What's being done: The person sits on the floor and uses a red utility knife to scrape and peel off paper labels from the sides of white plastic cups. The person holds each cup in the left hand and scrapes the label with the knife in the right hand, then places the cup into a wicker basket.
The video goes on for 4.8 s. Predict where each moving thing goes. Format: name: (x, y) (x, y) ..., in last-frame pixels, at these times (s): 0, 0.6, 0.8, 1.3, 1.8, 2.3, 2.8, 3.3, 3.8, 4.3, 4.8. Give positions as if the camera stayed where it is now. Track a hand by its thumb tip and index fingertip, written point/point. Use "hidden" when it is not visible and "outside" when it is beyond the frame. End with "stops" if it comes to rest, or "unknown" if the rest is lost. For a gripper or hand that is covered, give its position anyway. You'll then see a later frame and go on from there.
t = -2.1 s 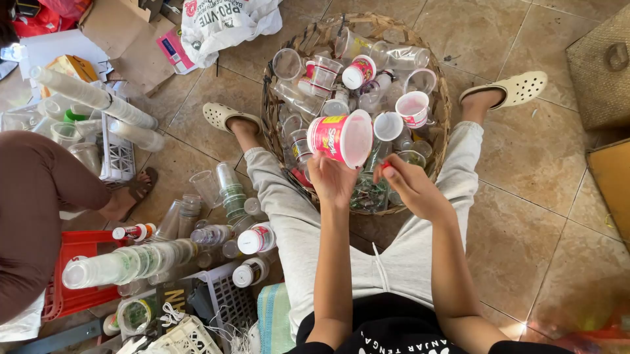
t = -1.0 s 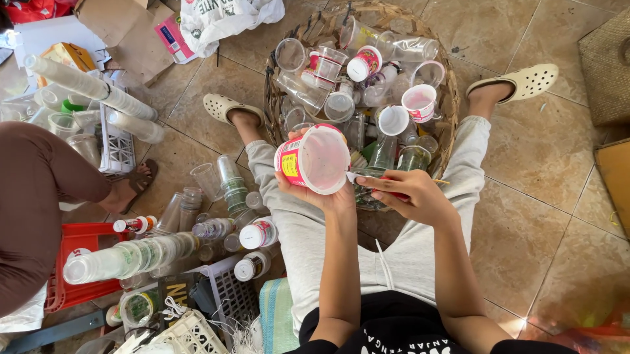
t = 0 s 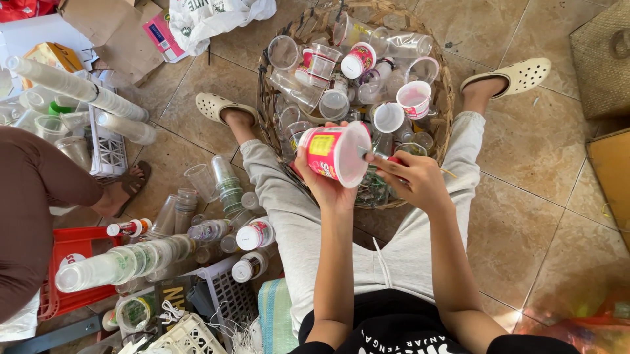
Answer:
white plastic cup with pink label: (336, 152) (336, 146) (329, 154) (327, 150) (336, 151) (332, 150) (319, 149) (303, 150) (305, 156) (314, 154) (320, 159)
red utility knife: (391, 161) (399, 173) (389, 181) (383, 168) (389, 159) (387, 159) (400, 178) (407, 187) (412, 172) (398, 177) (382, 188)
left hand: (298, 144)/(325, 126) (306, 142)/(326, 127) (299, 144)/(323, 123) (295, 139)/(320, 131) (308, 139)/(331, 138) (300, 138)/(326, 135) (283, 146)/(310, 139) (271, 146)/(294, 128) (272, 152)/(299, 128) (275, 152)/(307, 135) (273, 160)/(310, 123)
right hand: (380, 171)/(368, 160) (383, 172)/(370, 159) (372, 183)/(358, 171) (371, 174)/(359, 168) (376, 167)/(366, 156) (372, 167)/(363, 154) (395, 183)/(378, 166) (395, 170)/(379, 161) (392, 178)/(385, 171) (375, 191)/(380, 173) (372, 193)/(356, 180)

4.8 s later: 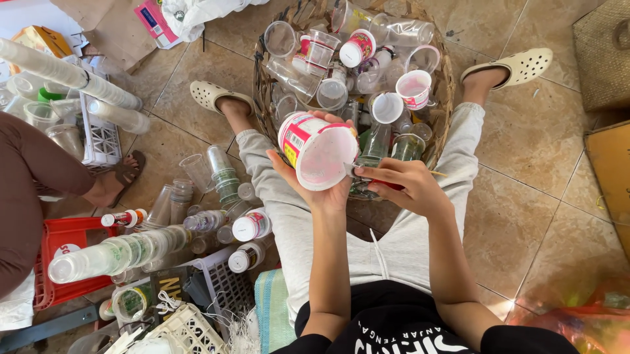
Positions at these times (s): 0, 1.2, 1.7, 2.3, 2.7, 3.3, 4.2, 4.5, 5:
white plastic cup with pink label: (318, 150) (325, 153) (332, 153) (329, 151) (335, 151) (345, 143) (355, 144) (361, 143) (348, 143)
red utility knife: (382, 180) (404, 164) (400, 166) (397, 158) (396, 155) (384, 151) (394, 143) (393, 157) (387, 160)
left hand: (269, 151)/(307, 112) (288, 135)/(326, 118) (297, 134)/(328, 124) (300, 129)/(322, 124) (311, 127)/(332, 125) (321, 130)/(339, 125) (374, 145)/(342, 126) (377, 147)/(347, 130) (369, 148)/(324, 122)
right hand: (371, 185)/(355, 172) (388, 172)/(382, 166) (386, 170)/(379, 166) (378, 162)/(372, 156) (377, 157)/(371, 150) (385, 159)/(370, 132) (394, 153)/(385, 128) (388, 165)/(380, 143) (385, 171)/(371, 152)

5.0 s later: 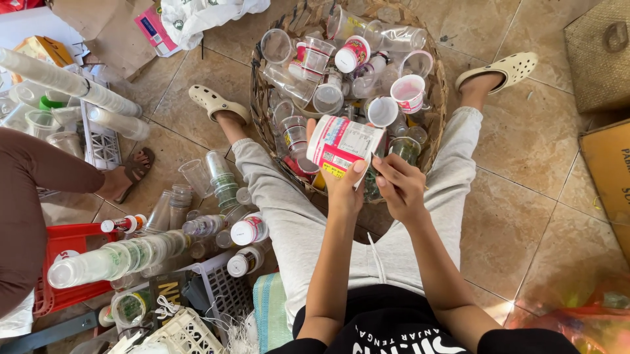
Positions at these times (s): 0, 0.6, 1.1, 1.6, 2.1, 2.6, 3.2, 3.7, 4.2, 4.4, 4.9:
white plastic cup with pink label: (345, 148) (349, 161) (346, 160) (341, 161) (338, 158) (350, 167) (351, 165) (345, 164) (350, 161) (351, 155) (332, 155)
red utility knife: (384, 164) (399, 173) (395, 177) (392, 182) (387, 185) (398, 177) (402, 182) (398, 183) (401, 181) (399, 176) (378, 165)
left hand: (366, 152)/(322, 127) (391, 176)/(292, 135) (388, 172)/(291, 139) (385, 172)/(289, 140) (379, 167)/(287, 135) (391, 189)/(296, 136) (391, 182)/(301, 137) (386, 176)/(295, 138) (391, 173)/(314, 139) (379, 171)/(310, 130) (370, 171)/(286, 127)
right hand: (382, 174)/(369, 156) (402, 171)/(390, 151) (399, 178)/(387, 165) (396, 178)/(380, 169) (388, 169)/(379, 145) (399, 161)/(396, 137) (405, 171)/(400, 149) (396, 173)/(388, 153) (401, 167)/(390, 148) (399, 163)/(388, 142) (380, 165)/(367, 146)

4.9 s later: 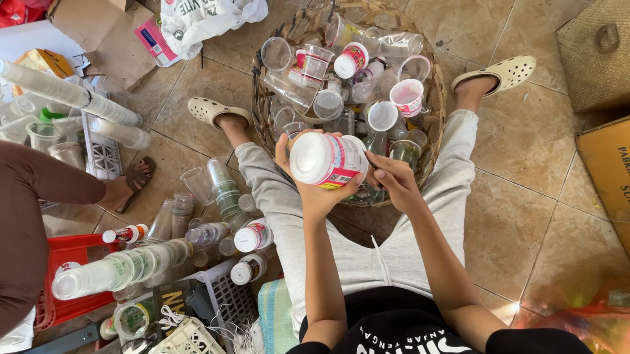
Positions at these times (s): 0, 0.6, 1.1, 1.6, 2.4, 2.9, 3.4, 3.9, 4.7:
white plastic cup with pink label: (329, 160) (335, 165) (323, 166) (296, 163) (272, 184) (263, 206) (288, 192) (335, 187) (335, 102)
red utility knife: (374, 169) (389, 185) (373, 169) (373, 197) (374, 156) (389, 156) (372, 156) (370, 160) (401, 131)
round wicker basket of plastic cups: (348, 102) (348, 102) (348, 102) (344, 103) (338, 78) (349, 81) (339, 75) (345, 83) (346, 83)
left hand: (366, 175)/(284, 134) (372, 178)/(288, 139) (361, 183)/(274, 140) (335, 173)/(247, 144) (316, 192)/(228, 175) (306, 212)/(203, 200) (324, 199)/(220, 179) (370, 207)/(290, 174) (358, 119)/(297, 80)
right hand: (376, 170)/(363, 151) (386, 173)/(373, 154) (368, 160)/(356, 149) (359, 209)/(359, 193) (364, 162)/(361, 142) (378, 161)/(378, 151) (366, 162)/(367, 155) (365, 168)/(366, 164) (366, 124)/(371, 118)

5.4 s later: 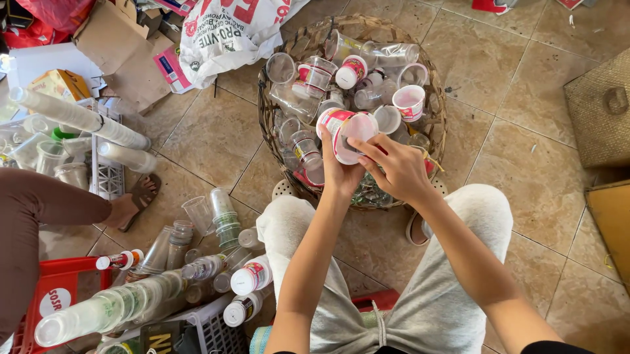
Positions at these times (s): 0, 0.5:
right hand: (361, 156)/(351, 139) (378, 143)/(370, 123)

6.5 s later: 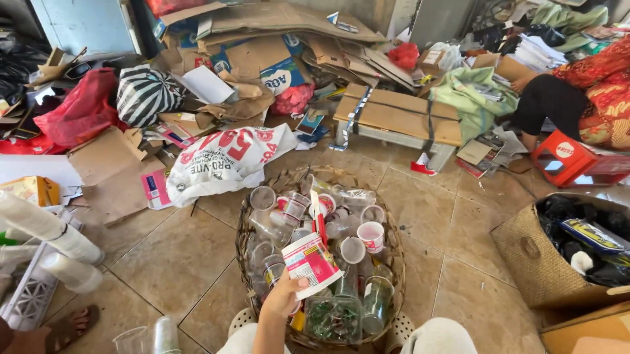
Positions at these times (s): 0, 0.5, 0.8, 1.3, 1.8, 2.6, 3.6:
white plastic cup with pink label: (312, 265) (308, 263) (335, 282) (323, 263) (304, 260) (318, 271) (317, 274)
red utility knife: (320, 222) (318, 220) (353, 243) (386, 267) (339, 287) (336, 293) (331, 287)
left hand: (305, 285)/(308, 258) (301, 283)/(306, 255) (323, 300)/(333, 270) (310, 269)/(329, 249) (287, 252)/(309, 244) (303, 261)/(322, 255) (304, 268)/(322, 261)
right hand: outside/(621, 269) (560, 315)/(543, 239) (361, 258)/(341, 253) (397, 256)/(378, 256) (335, 296)/(332, 267) (328, 299)/(318, 283) (330, 298)/(323, 277)

